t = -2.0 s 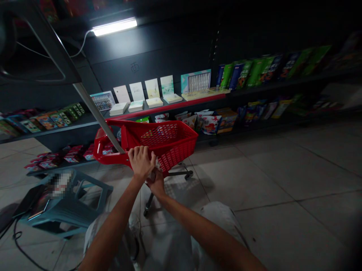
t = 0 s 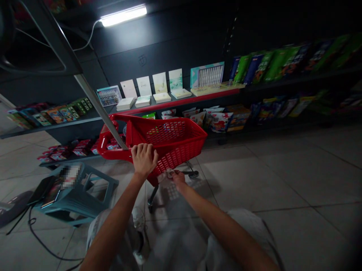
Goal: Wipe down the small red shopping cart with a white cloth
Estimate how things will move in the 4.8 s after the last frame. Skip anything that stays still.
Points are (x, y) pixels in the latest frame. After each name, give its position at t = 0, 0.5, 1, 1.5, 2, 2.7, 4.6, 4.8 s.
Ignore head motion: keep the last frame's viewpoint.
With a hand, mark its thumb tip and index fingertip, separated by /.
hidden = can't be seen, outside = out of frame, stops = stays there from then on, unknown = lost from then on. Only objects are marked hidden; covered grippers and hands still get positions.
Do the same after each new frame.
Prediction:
small red shopping cart: (161, 145) (162, 148) (157, 149) (152, 147) (152, 146) (149, 147) (146, 146) (146, 147)
white cloth: hidden (201, 142) (199, 147) (193, 150) (190, 156) (198, 147) (187, 177) (191, 158)
left hand: (156, 151)/(155, 147) (151, 153)/(149, 149) (137, 151)/(137, 147) (163, 160)/(168, 152) (170, 158)/(166, 159) (166, 165)/(162, 164) (160, 162)/(158, 165) (161, 163)/(158, 166)

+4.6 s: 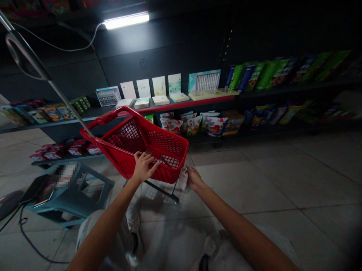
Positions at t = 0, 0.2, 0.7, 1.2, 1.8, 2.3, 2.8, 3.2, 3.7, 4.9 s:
small red shopping cart: (144, 147) (145, 148) (147, 150) (150, 154) (156, 156) (166, 162) (169, 163) (164, 164) (161, 163) (165, 169)
white cloth: (183, 178) (187, 160) (190, 150) (188, 154) (189, 159) (191, 154) (192, 149) (183, 151) (181, 162) (157, 138)
left hand: (158, 162)/(155, 165) (158, 163)/(156, 166) (159, 170)/(155, 173) (154, 173)/(149, 178) (147, 171)/(141, 175) (150, 174)/(146, 178) (149, 169)/(155, 164) (151, 159)/(144, 150) (144, 158)/(142, 149) (147, 159)/(142, 147)
right hand: (184, 167)/(185, 167) (190, 157)/(192, 155) (194, 151)/(193, 144) (193, 153)/(190, 146) (188, 155)/(188, 146) (190, 152)/(194, 141) (193, 148)/(194, 143) (189, 154)/(186, 149) (187, 163)/(183, 160) (154, 150)/(149, 146)

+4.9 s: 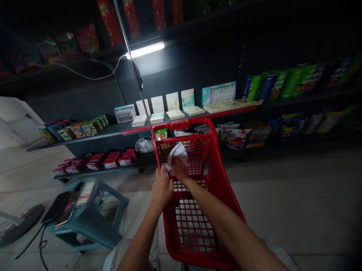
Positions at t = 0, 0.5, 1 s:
white cloth: (177, 154) (188, 139) (200, 152)
right hand: (174, 168)/(169, 163) (190, 149)/(186, 143) (195, 167)/(192, 160)

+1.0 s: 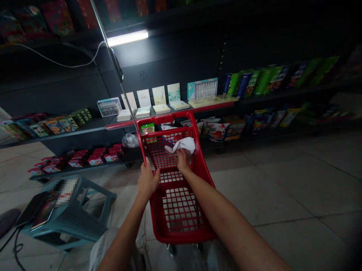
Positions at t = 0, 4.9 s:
small red shopping cart: (176, 182) (170, 176)
white cloth: (182, 145) (165, 194)
left hand: (158, 169)/(147, 158) (149, 168)/(144, 158)
right hand: (178, 160)/(176, 154) (162, 199)/(164, 194)

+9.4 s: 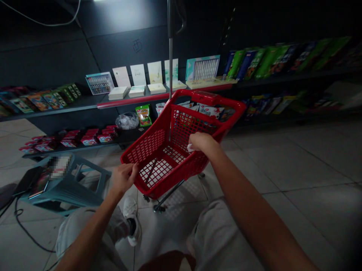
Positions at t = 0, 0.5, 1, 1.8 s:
white cloth: (191, 148) (155, 174) (176, 158) (179, 143)
left hand: (139, 168)/(137, 179) (156, 180)/(150, 180) (153, 179)/(147, 183) (150, 175)/(144, 179)
right hand: (192, 147)/(193, 147) (158, 174)/(154, 177) (177, 160)/(179, 160) (180, 137)/(176, 135)

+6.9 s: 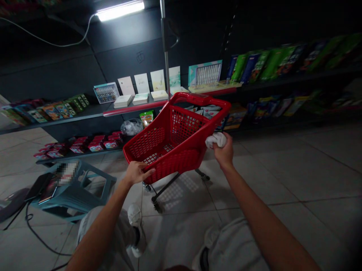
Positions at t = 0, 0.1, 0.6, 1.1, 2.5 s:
white cloth: hidden (216, 138) (184, 154) (169, 161) hidden
left hand: (153, 169)/(142, 175) (154, 170)/(143, 175) (152, 168)/(143, 175) (158, 158)/(157, 160) (151, 155)/(146, 161)

